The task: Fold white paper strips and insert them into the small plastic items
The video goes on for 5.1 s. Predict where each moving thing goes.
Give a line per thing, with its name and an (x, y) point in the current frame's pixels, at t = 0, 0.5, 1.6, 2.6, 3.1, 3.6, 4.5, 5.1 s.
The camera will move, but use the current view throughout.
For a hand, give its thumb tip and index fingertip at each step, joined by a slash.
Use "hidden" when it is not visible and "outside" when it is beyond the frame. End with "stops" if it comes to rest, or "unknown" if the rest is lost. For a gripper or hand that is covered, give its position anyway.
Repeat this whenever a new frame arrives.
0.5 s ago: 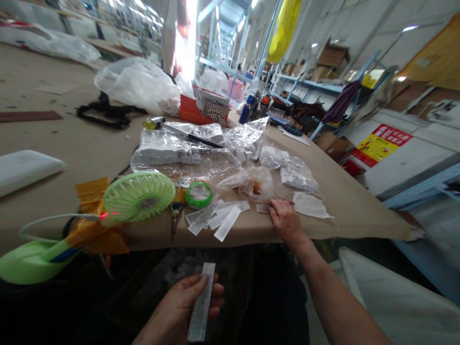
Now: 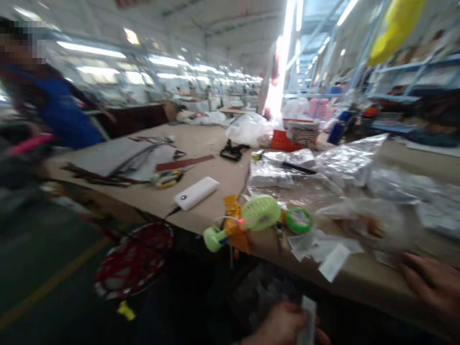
white paper label strip: (307, 321) (298, 335) (299, 328) (300, 326) (306, 344) outside outside outside
white paper label strip: hidden hidden (394, 267) (307, 305) hidden hidden hidden hidden
left hand: (310, 310)/(313, 323) (307, 313)/(311, 322) (310, 314)/(307, 312) (314, 311)/(312, 311) outside outside outside outside

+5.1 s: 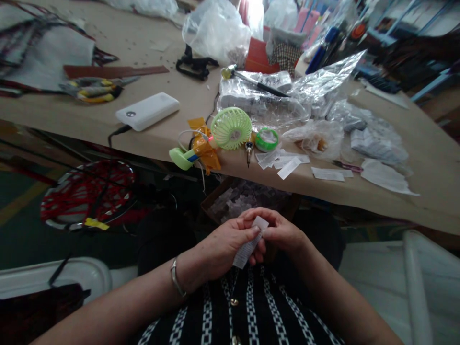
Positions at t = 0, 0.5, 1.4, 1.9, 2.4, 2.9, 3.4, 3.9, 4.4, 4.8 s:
white paper label strip: (250, 242) (248, 243) (242, 227) (242, 221) (242, 219) (238, 211) (237, 210) (244, 219) (240, 220) (243, 203)
left hand: (264, 227)/(266, 240) (263, 227)/(262, 238) (257, 212)/(256, 222) (251, 207)/(255, 209) (249, 203)/(254, 205) (238, 195)/(243, 197) (239, 195)/(243, 197) (255, 212)/(257, 217) (252, 209)/(255, 215) (249, 201)/(248, 213)
right hand: (263, 234)/(247, 221) (258, 228)/(251, 211) (251, 208)/(249, 209) (253, 208)/(252, 201) (260, 210)/(259, 195) (242, 230)/(250, 233) (242, 230)/(244, 237) (252, 213)/(246, 196) (249, 208)/(246, 195) (245, 196)/(246, 200)

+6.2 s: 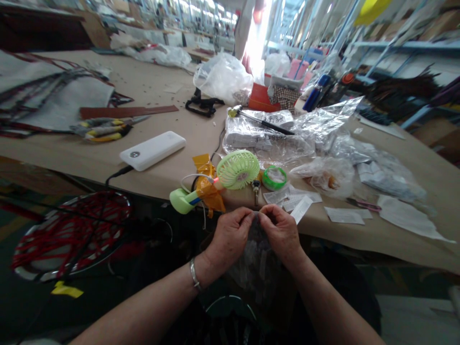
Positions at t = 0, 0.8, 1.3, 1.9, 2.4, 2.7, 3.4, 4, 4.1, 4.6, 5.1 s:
white paper label strip: (256, 226) (256, 223) (243, 239) hidden hidden hidden hidden hidden hidden hidden hidden
white paper label strip: hidden hidden hidden hidden (287, 194) (274, 226) (276, 244) (284, 251) (282, 254) (282, 254) (283, 275)
white paper label strip: hidden hidden hidden hidden hidden (303, 207) (305, 206) (290, 244) (289, 247) hidden hidden
white paper label strip: hidden hidden hidden hidden hidden (347, 214) (347, 214) (347, 214) (347, 214) (345, 215) (287, 251)
left hand: (253, 216)/(257, 221) (252, 213)/(257, 218) (243, 230)/(249, 231) (244, 244)/(249, 247) (255, 245)/(258, 253) (270, 222)/(278, 229) (284, 232)/(286, 233) (294, 240)/(292, 241) (292, 240)/(292, 239) (290, 242)/(292, 244) (301, 248)/(299, 248)
right hand: (262, 215)/(260, 218) (261, 213)/(260, 216) (278, 203)/(271, 192) (272, 211)/(272, 199) (277, 208)/(269, 206) (278, 246)/(269, 245) (305, 221)/(299, 218) (289, 269)/(280, 267) (297, 265)/(289, 258) (344, 230)/(337, 221) (298, 264)/(290, 260)

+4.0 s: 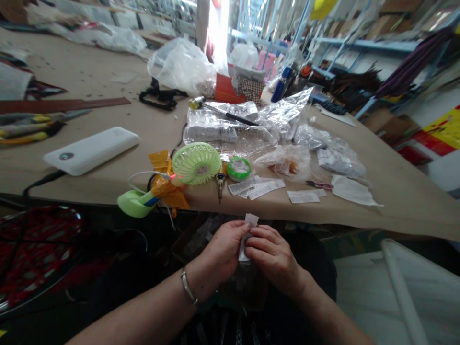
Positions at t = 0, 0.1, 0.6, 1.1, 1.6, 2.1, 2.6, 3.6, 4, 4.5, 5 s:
white paper label strip: (246, 240) (245, 242) (246, 243) (243, 261) (236, 246) (237, 256) (239, 273) (225, 262) (220, 239) (217, 221) (218, 218)
white paper label strip: (303, 196) (303, 196) (301, 197) (246, 238) (237, 242) hidden hidden hidden hidden hidden hidden
left hand: (255, 228)/(254, 228) (254, 228)/(254, 227) (253, 229)/(256, 232) (259, 234)/(259, 234) (246, 230)/(245, 233) (249, 237)/(252, 245) (253, 255)/(255, 270) (236, 241)/(240, 250) (227, 236)/(229, 250) (213, 216)/(219, 218) (214, 210)/(220, 215)
right hand: (250, 255)/(242, 255) (257, 250)/(249, 245) (301, 211)/(296, 204) (257, 249)/(248, 247) (244, 260)/(234, 259) (254, 242)/(253, 225) (248, 258)/(239, 249) (239, 238)/(238, 232) (224, 232)/(227, 236) (219, 213)/(220, 216) (222, 210)/(221, 213)

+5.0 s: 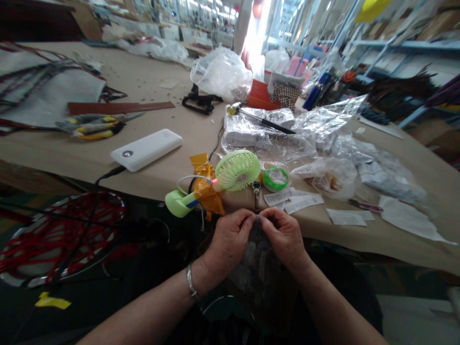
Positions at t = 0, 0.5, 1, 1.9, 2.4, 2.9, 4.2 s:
white paper label strip: hidden hidden hidden (275, 199) (276, 201) (274, 252) (278, 256)
left hand: (254, 219)/(258, 224) (253, 214)/(258, 221) (249, 228)/(253, 226) (259, 240)/(262, 249) (268, 237)/(270, 245) (285, 236)/(286, 239) (288, 243)/(289, 245)
right hand: (261, 220)/(260, 222) (261, 215)/(260, 219) (275, 220)/(271, 212) (275, 209)/(272, 213) (286, 213)/(281, 212) (296, 238)/(291, 227) (332, 236)/(338, 219)

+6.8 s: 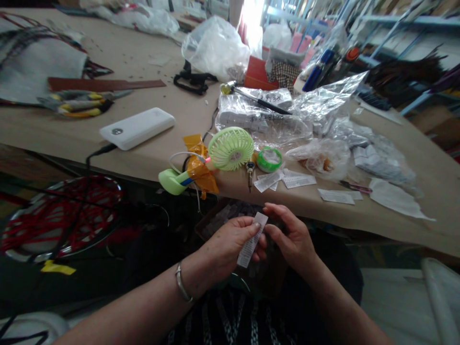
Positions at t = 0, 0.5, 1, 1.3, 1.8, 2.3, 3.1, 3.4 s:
white paper label strip: (252, 240) (248, 241) (243, 234) (245, 212) (247, 207) (247, 204) (244, 211) hidden
left hand: (264, 224)/(265, 235) (260, 223)/(263, 234) (255, 218)/(255, 232) (247, 210)/(251, 220) (246, 197)/(250, 204) (245, 194)/(249, 201) (242, 207)/(247, 212) (241, 215)/(246, 214)
right hand: (268, 227)/(265, 207) (263, 228)/(260, 208) (254, 216)/(255, 220) (248, 208)/(251, 212) (252, 200)/(253, 204) (252, 197)/(252, 200) (262, 205)/(259, 200) (265, 191)/(261, 182)

